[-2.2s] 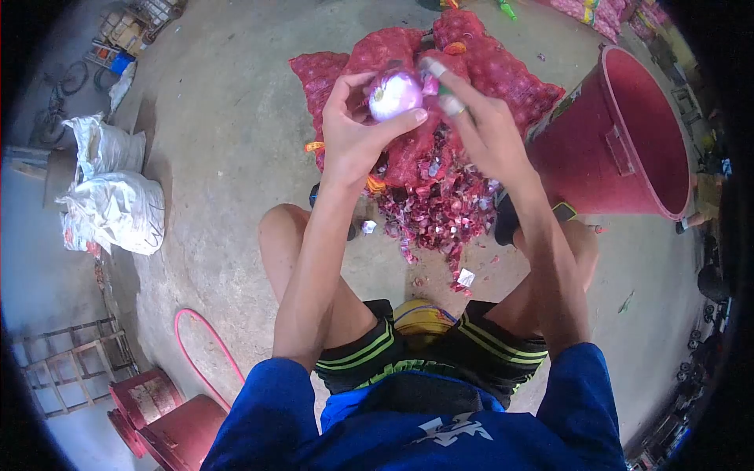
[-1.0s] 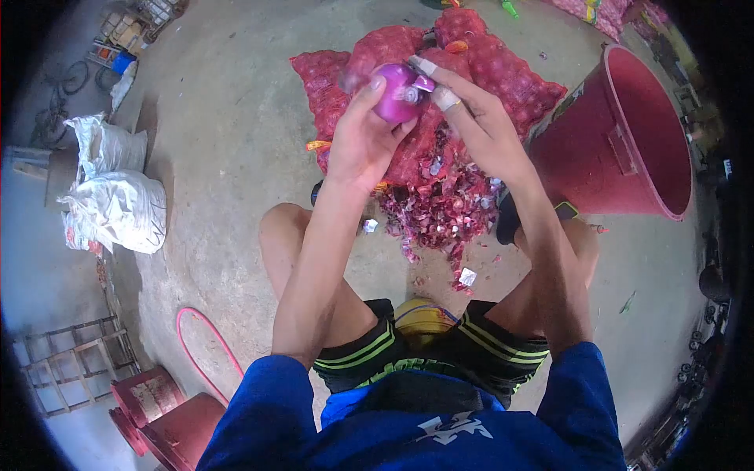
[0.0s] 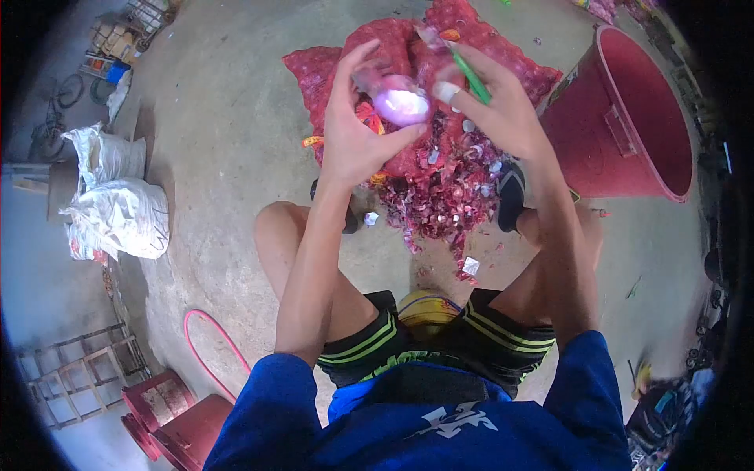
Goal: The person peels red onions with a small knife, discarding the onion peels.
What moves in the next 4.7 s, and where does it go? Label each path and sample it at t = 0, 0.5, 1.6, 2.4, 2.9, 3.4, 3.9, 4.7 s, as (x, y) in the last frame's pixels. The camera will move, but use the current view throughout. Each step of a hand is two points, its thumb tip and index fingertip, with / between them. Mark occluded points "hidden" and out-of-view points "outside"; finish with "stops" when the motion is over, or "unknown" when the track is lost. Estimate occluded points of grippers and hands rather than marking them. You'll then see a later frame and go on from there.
small green-handled knife: (465, 71) (460, 59) (512, 100) (522, 107) (483, 54) (509, 29) (502, 38) (436, 66)
peeled red onion: (401, 102) (432, 124) hidden hidden hidden hidden hidden hidden
red onion: hidden hidden hidden (444, 119) (432, 95) (405, 86) (417, 63) (390, 53)
left hand: (425, 127)/(376, 44) (445, 147)/(424, 60) (441, 138)/(439, 128) (455, 125)/(444, 108) (441, 100)/(433, 68) (414, 95)/(399, 59) (419, 65)/(408, 38) (407, 65)/(374, 29)
right hand: (443, 89)/(447, 50) (444, 85)/(454, 50) (517, 119)/(518, 99) (524, 128)/(527, 102) (452, 73)/(452, 50) (486, 35)/(486, 22) (458, 58)/(460, 36) (453, 80)/(445, 27)

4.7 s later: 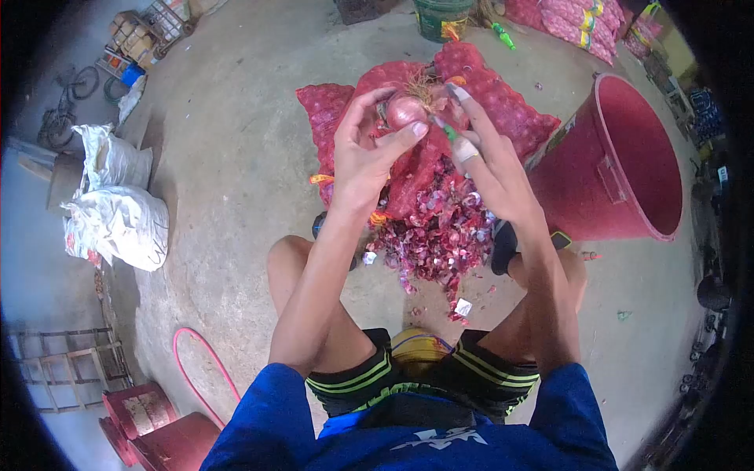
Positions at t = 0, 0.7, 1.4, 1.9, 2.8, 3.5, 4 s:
small green-handled knife: (448, 130) (451, 133) (444, 125) (447, 149) hidden (459, 141) (449, 137)
red onion: (408, 114) (421, 130) (420, 127) (414, 118) (395, 113) (393, 117) (401, 118)
left hand: (423, 128)/(395, 88) (429, 142)/(413, 106) (426, 143)/(408, 104) (427, 142)/(408, 95) (391, 123)/(384, 93) (415, 137)/(385, 93) (421, 137)/(394, 95)
right hand: (461, 144)/(458, 92) (455, 147)/(448, 102) (451, 140)/(443, 100) (451, 127)/(428, 122) (453, 160)/(449, 149) (459, 155)/(450, 127) (447, 153)/(441, 128)

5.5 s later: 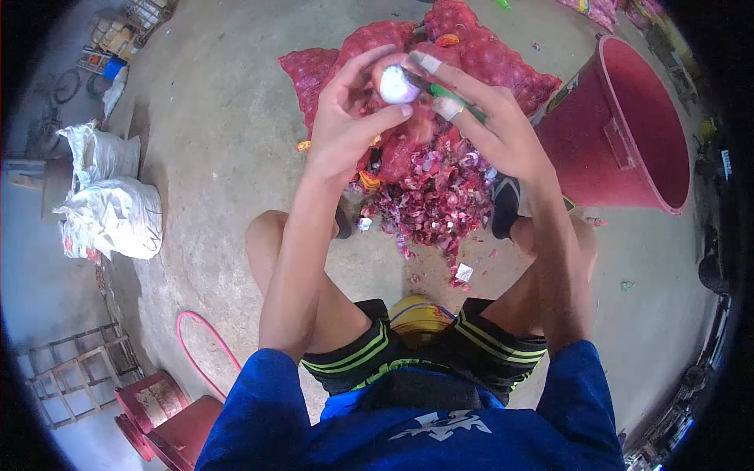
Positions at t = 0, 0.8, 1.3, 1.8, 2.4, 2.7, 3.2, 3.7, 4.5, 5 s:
small green-handled knife: (438, 92) (471, 79) (437, 92) (447, 69) (461, 83) (441, 95) (437, 96) (439, 70) (438, 84) (437, 94)
red onion: (397, 80) (395, 67) (399, 76) (409, 77) (381, 68) (387, 73) (394, 78) (398, 76) (405, 75) (400, 78)
left hand: (414, 109)/(393, 48) (399, 91)/(388, 44) (418, 100)/(391, 46) (429, 105)/(396, 48) (382, 80)/(371, 45) (408, 95)/(382, 45) (415, 100)/(390, 53) (409, 99)/(392, 54) (405, 95)/(402, 51) (419, 108)/(394, 51)
right hand: (448, 108)/(426, 62) (467, 84)/(454, 54) (444, 106)/(429, 55) (451, 79)/(438, 45) (459, 86)/(455, 46) (446, 107)/(427, 56) (448, 109)/(426, 62) (445, 81)/(430, 47) (469, 66)/(468, 49) (442, 108)/(428, 60)

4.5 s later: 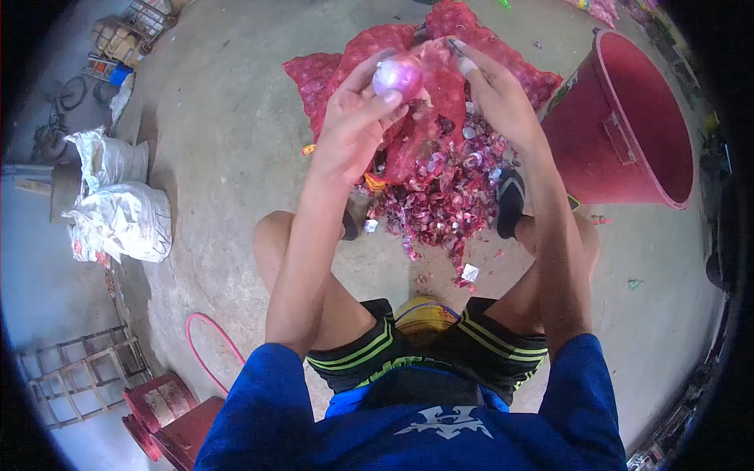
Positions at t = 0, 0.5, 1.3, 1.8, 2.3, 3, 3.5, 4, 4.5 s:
small green-handled knife: (430, 86) (429, 95) (455, 94) (469, 95) (450, 94) (420, 94) stops
red onion: (397, 78) (393, 81) (376, 70) (383, 73) (372, 75) (379, 69) stops
left hand: (396, 97)/(394, 55) (412, 110)/(386, 55) (383, 94)/(361, 49) (401, 98)/(370, 48) (396, 88)/(350, 61) (391, 92)/(361, 50) (386, 82)/(371, 53) (366, 68)/(369, 59) (399, 89)/(375, 56)
right hand: (463, 66)/(462, 50) (434, 109)/(419, 62) (459, 73)/(449, 50) (458, 69)/(440, 38) (420, 90)/(409, 57) (430, 107)/(425, 55) (432, 105)/(428, 50) (438, 105)/(429, 52) (433, 109)/(425, 60)

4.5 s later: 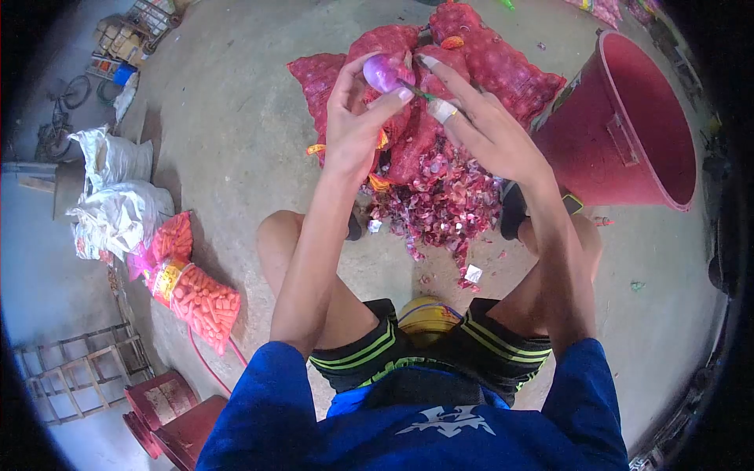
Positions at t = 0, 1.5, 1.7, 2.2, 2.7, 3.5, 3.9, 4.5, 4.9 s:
small green-handled knife: (425, 95) (429, 99) (433, 93) (430, 94) (448, 94) (430, 93) (424, 80) (430, 79) (436, 79)
red onion: (388, 74) (398, 86) (401, 72) (397, 73) (392, 72) (396, 80) (395, 72) (382, 64) (402, 71)
left hand: (403, 90)/(380, 57) (368, 66)/(393, 69) (414, 97)/(389, 56) (381, 75)/(383, 59) (354, 64)/(389, 76) (356, 64)/(397, 71) (362, 58)/(393, 64) (389, 77)/(359, 44) (424, 99)/(387, 49)
right hand: (437, 109)/(429, 61) (443, 117)/(433, 57) (444, 112)/(435, 52) (447, 116)/(437, 51) (461, 111)/(446, 64) (440, 110)/(414, 63) (447, 87)/(429, 51) (461, 91)/(456, 33) (441, 97)/(444, 34)

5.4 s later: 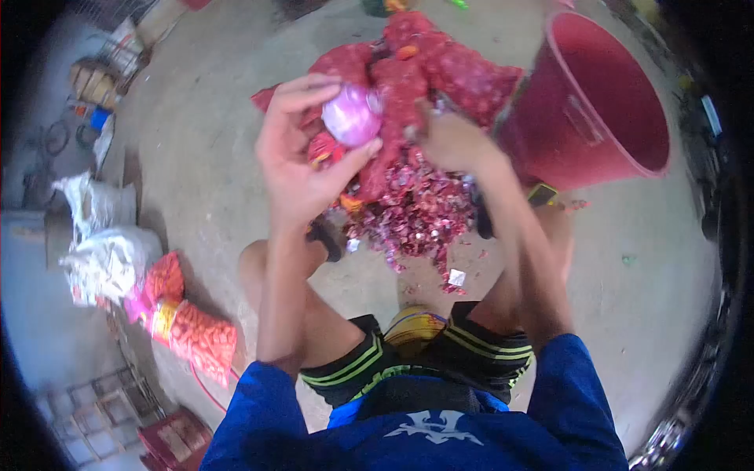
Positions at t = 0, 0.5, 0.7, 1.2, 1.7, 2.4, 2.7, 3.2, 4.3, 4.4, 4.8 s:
small green-handled knife: (451, 112) (506, 122) (522, 125) (518, 136) (465, 115) (366, 142) (351, 126) (353, 132) hidden hidden (589, 271)
dark unpeeled red onion: hidden hidden hidden hidden (396, 130) (336, 116) (325, 122) (328, 122) (495, 272) stops

